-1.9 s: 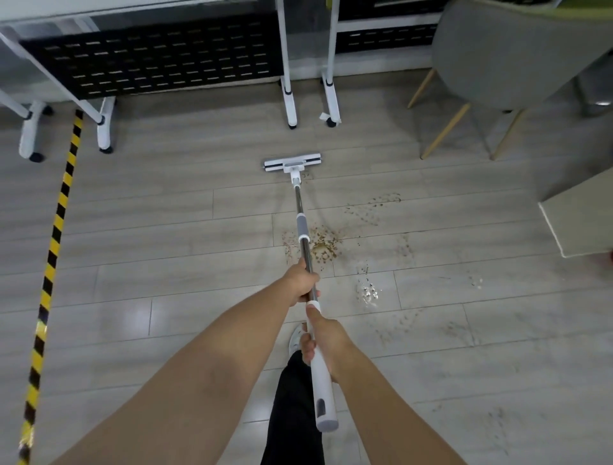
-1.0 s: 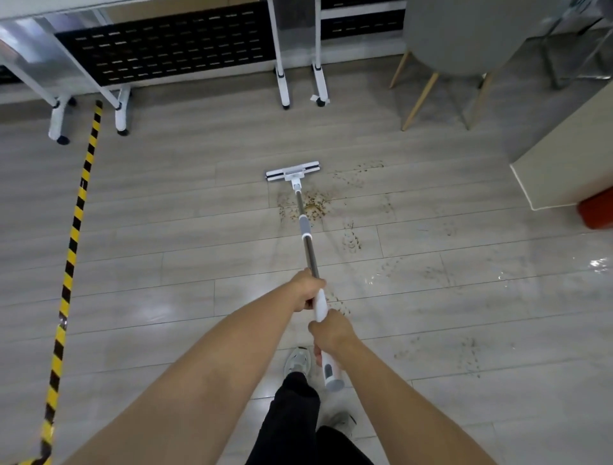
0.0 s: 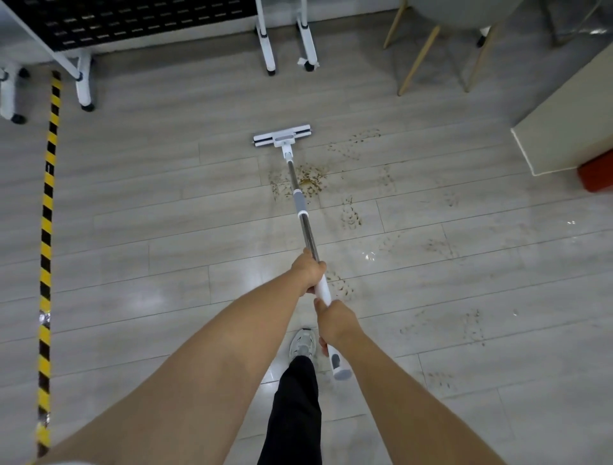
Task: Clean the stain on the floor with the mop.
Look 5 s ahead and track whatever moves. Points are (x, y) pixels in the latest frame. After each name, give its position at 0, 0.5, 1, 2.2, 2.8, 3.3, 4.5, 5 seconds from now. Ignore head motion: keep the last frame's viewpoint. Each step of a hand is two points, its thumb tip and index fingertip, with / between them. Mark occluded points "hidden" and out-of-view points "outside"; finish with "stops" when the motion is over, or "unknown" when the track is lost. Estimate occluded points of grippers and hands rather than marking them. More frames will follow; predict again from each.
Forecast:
white flat mop with metal pole: (301, 202) (364, 408) (358, 408) (350, 399) outside outside (328, 305) outside
left hand: (322, 263)/(313, 254) outside/(379, 442) outside/(371, 444) (375, 464)/(359, 430) outside outside (353, 363)/(342, 345) outside
right hand: (319, 298)/(322, 318) outside outside outside outside outside (356, 423)/(360, 457) outside

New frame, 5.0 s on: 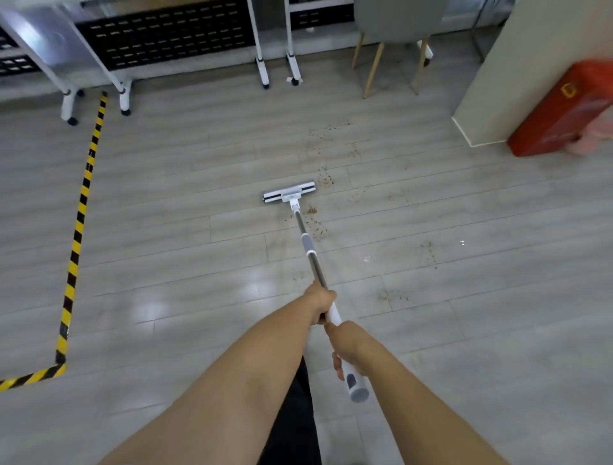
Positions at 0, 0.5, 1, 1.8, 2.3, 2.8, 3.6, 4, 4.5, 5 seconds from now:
white flat mop with metal pole: (308, 244) (319, 290) (295, 251) (338, 463) outside (325, 416) (305, 384) outside outside outside
left hand: (333, 296)/(327, 288) (348, 349)/(343, 339) (317, 304)/(313, 298) outside outside outside/(351, 461) (326, 444)/(313, 412) outside outside outside
right hand: (333, 322)/(331, 350) (352, 398)/(353, 427) (313, 337)/(311, 359) outside outside outside outside outside outside outside

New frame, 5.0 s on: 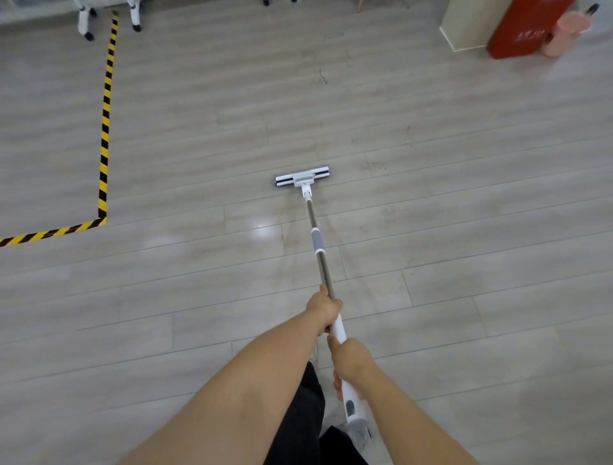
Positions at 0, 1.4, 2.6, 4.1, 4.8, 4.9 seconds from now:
white flat mop with metal pole: (318, 241) (358, 358) (329, 249) outside (422, 415) (422, 399)
left hand: (338, 300)/(324, 284) (388, 420)/(369, 391) (352, 303)/(341, 287) outside (446, 457)/(443, 455) (446, 440)/(445, 440)
right hand: (332, 334)/(332, 359) outside (351, 337)/(353, 359) outside outside outside

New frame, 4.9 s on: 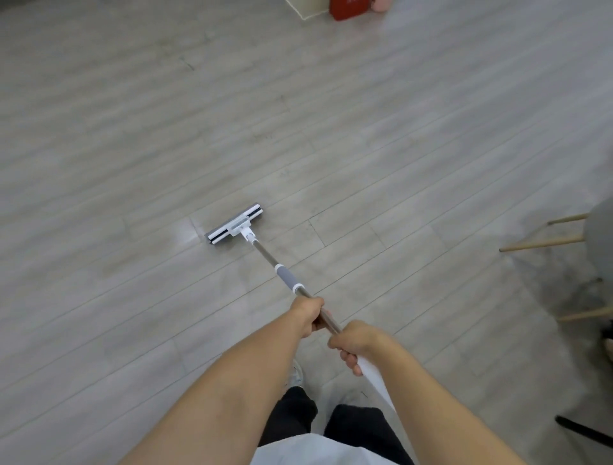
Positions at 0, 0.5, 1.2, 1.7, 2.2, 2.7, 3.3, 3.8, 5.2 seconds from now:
white flat mop with metal pole: (288, 278) (274, 169) (226, 53) outside outside outside outside outside outside
left hand: (320, 304)/(320, 304) (306, 201)/(305, 204) (258, 87)/(258, 89) (217, 25)/(217, 27) outside outside outside outside outside
right hand: (336, 347)/(339, 352) (326, 224)/(329, 229) (268, 82)/(271, 79) (219, 10)/(221, 8) outside outside outside outside outside

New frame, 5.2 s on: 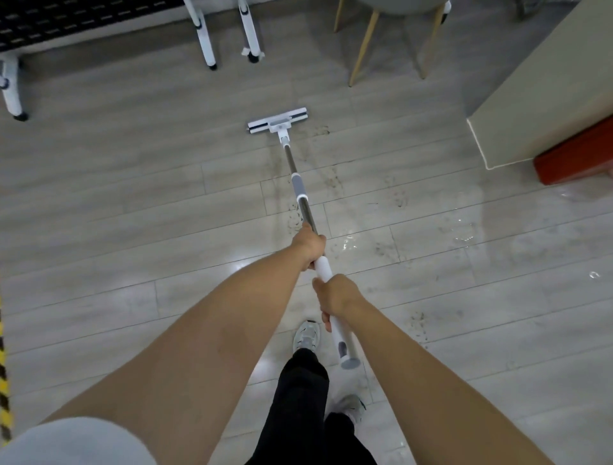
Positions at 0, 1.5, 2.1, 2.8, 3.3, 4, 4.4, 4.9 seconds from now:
white flat mop with metal pole: (299, 186) outside (344, 344) outside outside (357, 439) (336, 349) (376, 464)
left hand: (320, 238)/(315, 230) outside (361, 385)/(352, 365) outside outside outside/(367, 447) (357, 380)/(349, 361) outside/(379, 453)
right hand: (320, 280)/(322, 297) outside outside outside outside outside (366, 463)/outside outside

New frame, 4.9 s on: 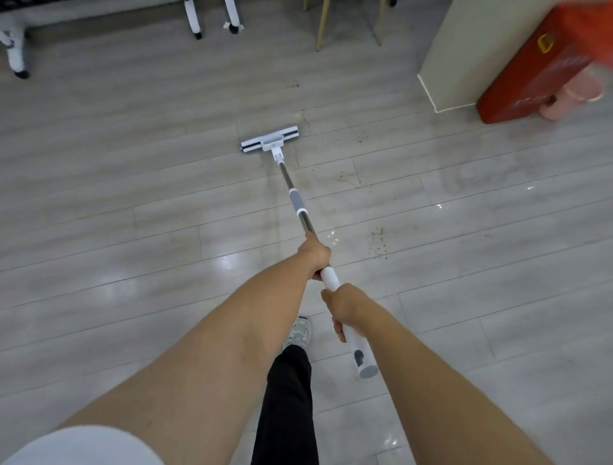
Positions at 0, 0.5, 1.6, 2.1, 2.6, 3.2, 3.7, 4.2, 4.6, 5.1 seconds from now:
white flat mop with metal pole: (298, 201) (352, 450) (325, 327) outside outside outside outside outside outside outside
left hand: (324, 252)/(311, 236) outside/(362, 457) (354, 378)/(332, 344) outside outside outside outside outside outside outside
right hand: (330, 296)/(332, 310) outside (365, 454)/outside outside outside outside outside outside unknown

